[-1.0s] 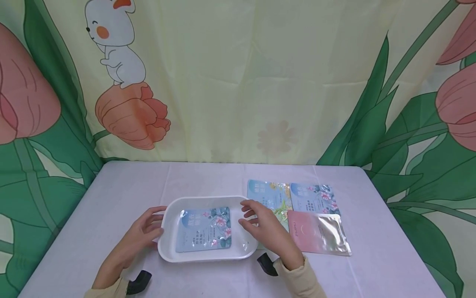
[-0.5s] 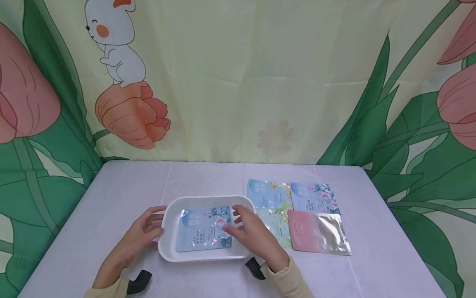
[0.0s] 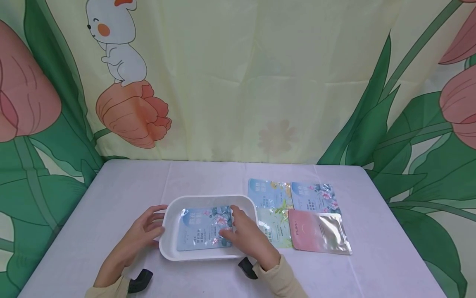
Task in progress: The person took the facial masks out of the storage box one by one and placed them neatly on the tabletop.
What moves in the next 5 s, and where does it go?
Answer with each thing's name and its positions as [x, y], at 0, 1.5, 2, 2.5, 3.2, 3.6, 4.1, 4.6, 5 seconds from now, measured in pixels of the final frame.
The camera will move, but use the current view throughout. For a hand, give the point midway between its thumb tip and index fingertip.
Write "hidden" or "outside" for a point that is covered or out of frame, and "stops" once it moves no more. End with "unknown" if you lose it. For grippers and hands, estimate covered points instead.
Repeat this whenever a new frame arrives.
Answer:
blue floral facial mask packet: [205, 228] [199, 233] [200, 231] [206, 228] [213, 224] [222, 223] [233, 220] [249, 216] [259, 217]
right hand: [227, 220] [219, 229] [223, 224] [226, 219] [234, 215] [243, 213] [255, 212] [273, 209] [284, 208]

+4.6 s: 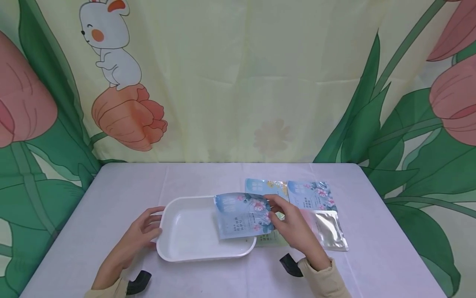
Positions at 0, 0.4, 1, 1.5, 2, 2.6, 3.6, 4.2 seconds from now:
blue floral facial mask packet: [245, 215] [255, 215] [268, 214] [281, 215] [290, 221] [291, 232] [286, 249] [282, 259]
right hand: [268, 207] [279, 206] [294, 206] [308, 207] [317, 212] [314, 223] [306, 239] [305, 252]

